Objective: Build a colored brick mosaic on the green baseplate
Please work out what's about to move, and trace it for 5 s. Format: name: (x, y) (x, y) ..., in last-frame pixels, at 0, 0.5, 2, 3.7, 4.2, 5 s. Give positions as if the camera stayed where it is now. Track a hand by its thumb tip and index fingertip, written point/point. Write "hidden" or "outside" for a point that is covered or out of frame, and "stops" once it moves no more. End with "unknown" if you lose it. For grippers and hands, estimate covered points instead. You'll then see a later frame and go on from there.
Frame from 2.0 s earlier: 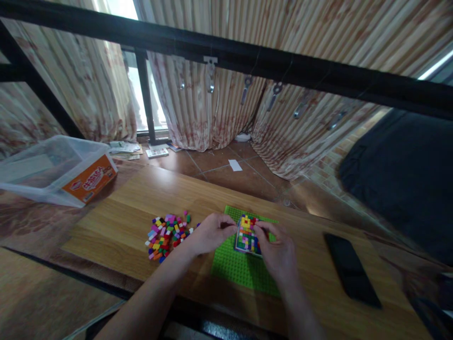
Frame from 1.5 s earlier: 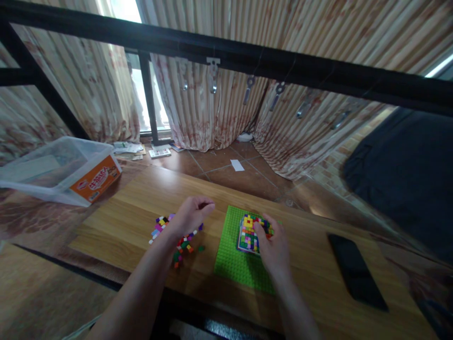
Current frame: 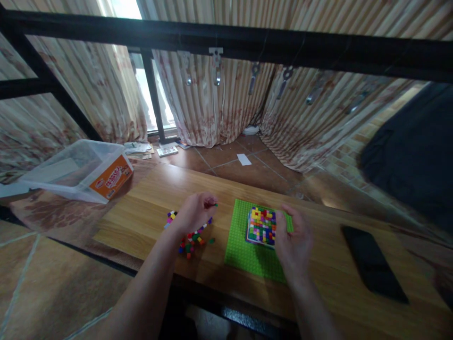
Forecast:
small green brick: (214, 204) (252, 220) (266, 217) (268, 217) hidden hidden
left hand: (216, 209)/(218, 208) (258, 226)/(257, 216) (241, 225)/(248, 223) (242, 228)/(250, 227) stops
right hand: (280, 213)/(278, 207) (255, 223)/(252, 220) (269, 216)/(268, 217) (268, 214)/(269, 209) stops

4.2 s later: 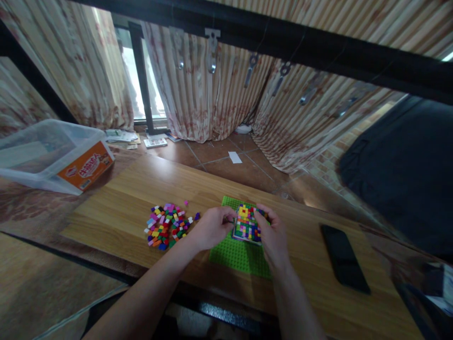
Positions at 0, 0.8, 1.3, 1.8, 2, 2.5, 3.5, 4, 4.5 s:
left hand: (230, 227)/(238, 225) (230, 227)/(238, 225) (229, 227)/(237, 226) (229, 227)/(238, 225) (226, 220)/(232, 217) (237, 216)/(238, 207) (232, 214)/(236, 212) (232, 218)/(237, 217) (233, 217)/(238, 218)
right hand: (256, 212)/(255, 206) (253, 213)/(254, 206) (253, 213)/(254, 206) (252, 213)/(253, 205) (250, 214)/(253, 207) (254, 218)/(251, 211) (259, 220)/(256, 219) (252, 219)/(252, 218) (250, 220)/(253, 213)

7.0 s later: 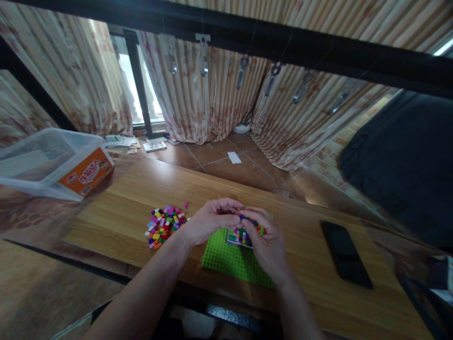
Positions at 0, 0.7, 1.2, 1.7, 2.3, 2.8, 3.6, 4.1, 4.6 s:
small purple brick: (241, 216) (259, 217) (252, 219) (251, 222) hidden hidden hidden hidden hidden
left hand: (242, 221)/(244, 209) (235, 213)/(232, 209) (235, 214)/(233, 210) (237, 216)/(235, 213) (235, 214)/(233, 209) (239, 219)/(238, 212) (242, 220)/(243, 217) stops
right hand: (243, 220)/(238, 215) (261, 217)/(258, 215) (254, 220)/(253, 219) (251, 220)/(254, 211) (259, 216)/(261, 209) (248, 220)/(244, 215) (238, 224)/(236, 220) stops

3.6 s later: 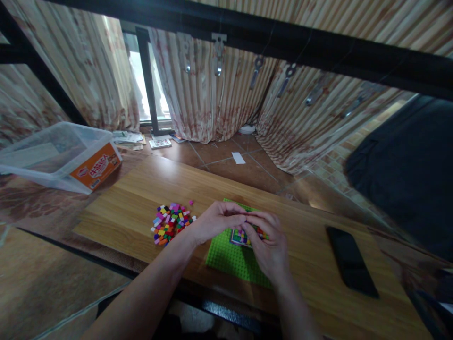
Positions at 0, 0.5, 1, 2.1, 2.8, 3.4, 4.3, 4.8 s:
small dark green brick: hidden hidden hidden hidden hidden hidden (203, 237) (224, 218)
left hand: (249, 220)/(249, 218) (249, 221)/(249, 218) (248, 222)/(249, 220) (245, 219)/(245, 217) (239, 216)/(241, 218) (239, 218)/(241, 219) (197, 241)/(198, 242) (228, 223)/(226, 227)
right hand: (244, 225)/(242, 220) (244, 225)/(241, 221) (243, 225)/(241, 222) (257, 220)/(254, 219) (255, 222)/(253, 221) (251, 222)/(256, 218) (264, 215)/(265, 212) (260, 217)/(256, 216)

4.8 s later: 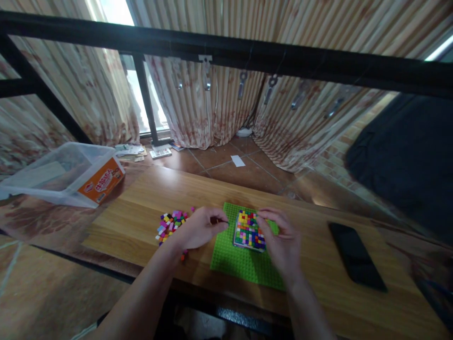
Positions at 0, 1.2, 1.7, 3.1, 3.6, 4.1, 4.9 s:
small dark green brick: (224, 222) (249, 217) (258, 223) hidden hidden hidden hidden
small pink brick: (193, 209) (193, 209) (193, 209) hidden (192, 209) (208, 205) (245, 224)
left hand: (229, 227)/(227, 231) (250, 216)/(247, 229) (240, 217)/(239, 225) (222, 205)/(220, 213) (187, 206)/(190, 203) (211, 209)/(211, 212) (250, 232)/(249, 227)
right hand: (259, 218)/(256, 217) (256, 221)/(252, 219) (259, 222)/(258, 222) (264, 217)/(263, 212) (271, 216)/(270, 215) (272, 216)/(271, 214) (244, 231)/(241, 228)

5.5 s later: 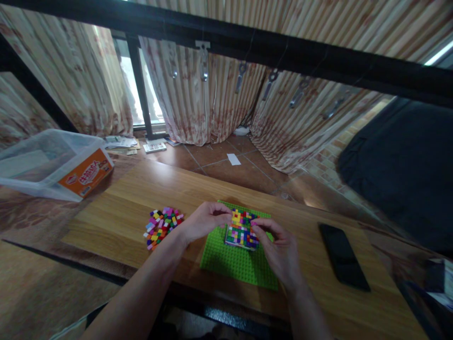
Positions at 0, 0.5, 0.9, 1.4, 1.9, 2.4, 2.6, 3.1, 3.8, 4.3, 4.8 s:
pile of loose colored bricks: (163, 228) (163, 228) (163, 228) (163, 228) (163, 228) (163, 228) (163, 228) (140, 226) (145, 224) (157, 222) (156, 217)
left hand: (235, 220)/(234, 223) (234, 221)/(232, 224) (233, 221)/(232, 224) (233, 222)/(231, 226) (228, 218)/(227, 222) (174, 179)/(175, 182) (151, 174)/(153, 177) (147, 175)/(150, 177) (140, 175)/(142, 177) (145, 183)/(147, 185) (152, 190)/(155, 194)

